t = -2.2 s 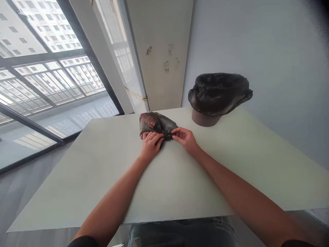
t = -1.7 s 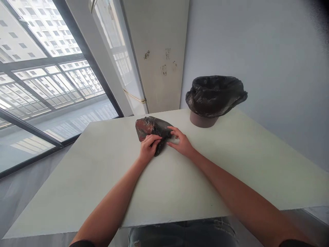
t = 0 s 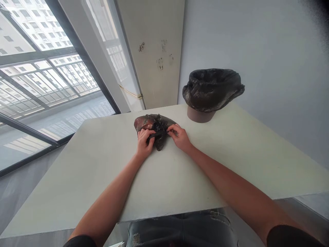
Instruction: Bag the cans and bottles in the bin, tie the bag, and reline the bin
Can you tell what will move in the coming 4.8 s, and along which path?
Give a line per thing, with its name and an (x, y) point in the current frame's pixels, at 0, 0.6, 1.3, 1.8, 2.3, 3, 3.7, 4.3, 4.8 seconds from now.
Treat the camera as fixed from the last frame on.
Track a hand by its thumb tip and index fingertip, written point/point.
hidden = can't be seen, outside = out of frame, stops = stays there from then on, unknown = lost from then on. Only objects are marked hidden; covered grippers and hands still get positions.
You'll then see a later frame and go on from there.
left hand: (153, 136)/(156, 135) (137, 131)/(140, 130) (135, 130)/(135, 128) (122, 130)/(128, 126) (126, 127)/(129, 124) (134, 128)/(135, 128) stops
right hand: (168, 132)/(168, 132) (177, 126)/(174, 128) (186, 126)/(187, 119) (177, 131)/(178, 136) (163, 137)/(164, 138) (160, 143)/(159, 145) (167, 137)/(165, 130) (172, 133)/(173, 128) (172, 133)/(173, 131)

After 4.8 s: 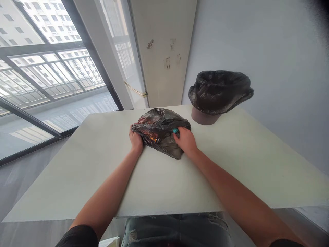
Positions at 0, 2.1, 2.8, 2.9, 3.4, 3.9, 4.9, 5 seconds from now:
clear bottle with teal cap: (174, 131) (183, 132) (183, 130) (183, 129) (181, 126) (184, 126) (182, 126) (168, 114)
left hand: (138, 125)/(140, 125) (139, 126)/(140, 126) (139, 126)/(140, 126) (139, 126)/(140, 126) (138, 126)/(140, 126) (139, 130)/(133, 123) (182, 144)/(179, 121) (166, 131)/(159, 113)
right hand: (175, 133)/(176, 131) (191, 123)/(192, 120) unknown

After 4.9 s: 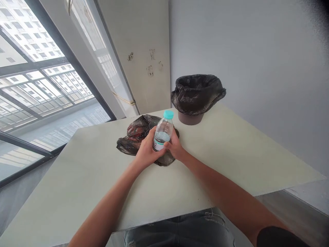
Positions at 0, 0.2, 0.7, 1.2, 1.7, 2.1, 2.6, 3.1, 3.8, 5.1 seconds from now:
clear bottle with teal cap: (163, 132) (150, 122) (83, 130) (79, 134) (73, 138) stops
left hand: (167, 148)/(161, 127) (151, 138)/(142, 122) (99, 137)/(82, 133) unknown
right hand: (164, 142)/(161, 125) (181, 128)/(160, 118) (183, 122)/(159, 117) (158, 147)/(146, 132) (149, 159)/(133, 155) (150, 159)/(156, 160) (156, 147)/(151, 138) (159, 142)/(156, 135) (157, 145)/(152, 145) (165, 136)/(166, 131)

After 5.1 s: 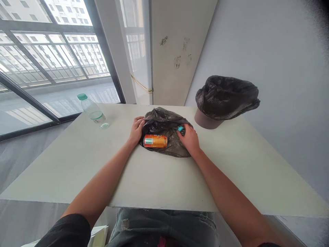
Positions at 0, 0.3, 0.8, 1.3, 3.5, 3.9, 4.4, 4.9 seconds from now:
clear bottle with teal cap: (179, 129) (180, 128) (189, 126) (179, 137) (68, 141) stops
left hand: (144, 120)/(148, 121) (143, 120)/(147, 122) (142, 120)/(147, 122) (142, 119)/(146, 122) (92, 146)/(70, 141) (84, 148)/(45, 145) (149, 146)/(146, 132) (149, 135)/(150, 132)
right hand: (179, 131)/(181, 126) (180, 129)/(181, 125) (200, 121)/(202, 119) (183, 125)/(185, 128) (171, 141)/(176, 145) (172, 135)/(168, 133) (164, 143)/(165, 128) (164, 148)/(164, 134)

